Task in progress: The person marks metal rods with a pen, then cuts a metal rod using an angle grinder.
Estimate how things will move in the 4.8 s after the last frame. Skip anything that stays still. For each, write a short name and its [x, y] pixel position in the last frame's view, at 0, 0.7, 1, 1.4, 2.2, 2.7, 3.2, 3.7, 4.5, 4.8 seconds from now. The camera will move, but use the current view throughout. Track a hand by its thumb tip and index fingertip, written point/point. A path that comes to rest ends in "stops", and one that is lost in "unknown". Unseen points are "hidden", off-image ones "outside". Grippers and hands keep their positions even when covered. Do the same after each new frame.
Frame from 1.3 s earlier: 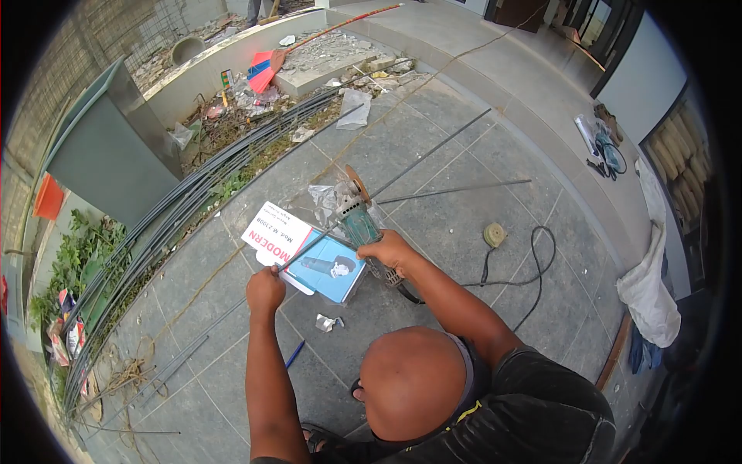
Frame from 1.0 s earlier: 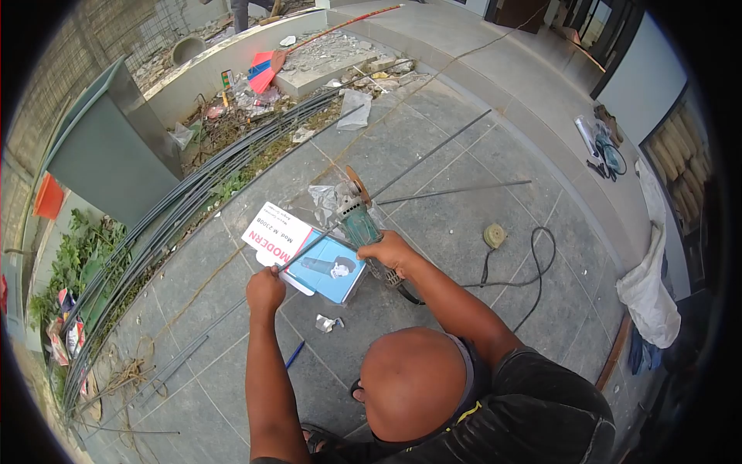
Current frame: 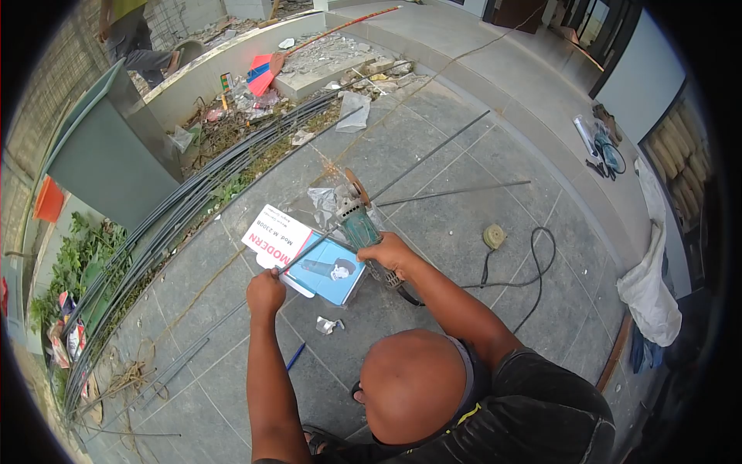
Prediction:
green angle grinder: [362, 231] [362, 231] [361, 230] [362, 231] [444, 209] [434, 216] [453, 214] [533, 205] [581, 238] [557, 215]
long metal rod: [325, 237] [324, 236] [324, 236] [324, 237] [327, 234] [327, 236] [325, 239] [318, 256] [311, 254] [304, 258]
right hand: [359, 259]/[364, 249] [360, 258]/[363, 250] [360, 258]/[363, 251] [360, 258]/[363, 250] [438, 236]/[440, 229] [430, 244]/[432, 237] [447, 239]/[449, 234] [523, 229]/[523, 230] [567, 258]/[565, 265] [543, 236]/[543, 243]

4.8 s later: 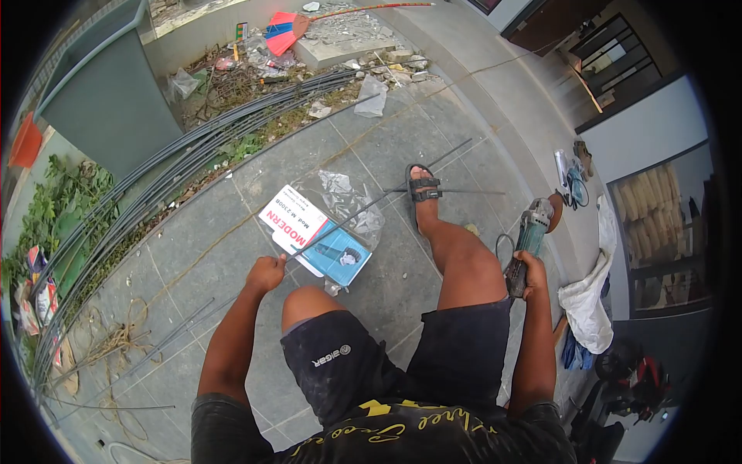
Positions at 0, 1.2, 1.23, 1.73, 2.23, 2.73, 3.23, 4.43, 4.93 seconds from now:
green angle grinder: [530, 242] [527, 190] [525, 189] [541, 213] [530, 217] [394, 209] [374, 229] stops
left hand: [284, 255]/[278, 270] [283, 256]/[278, 274] [283, 256]/[278, 274] [284, 255]/[278, 272] [285, 256]/[276, 271] [283, 255]/[272, 273] [280, 253]/[270, 273] [298, 249]/[289, 271] [297, 249]/[289, 270]
right hand: [518, 254]/[516, 257] [516, 198]/[515, 203] [514, 197]/[514, 202] [531, 219]/[529, 224] [518, 232]/[520, 231] [393, 233]/[393, 221] [376, 255]/[374, 244] stops

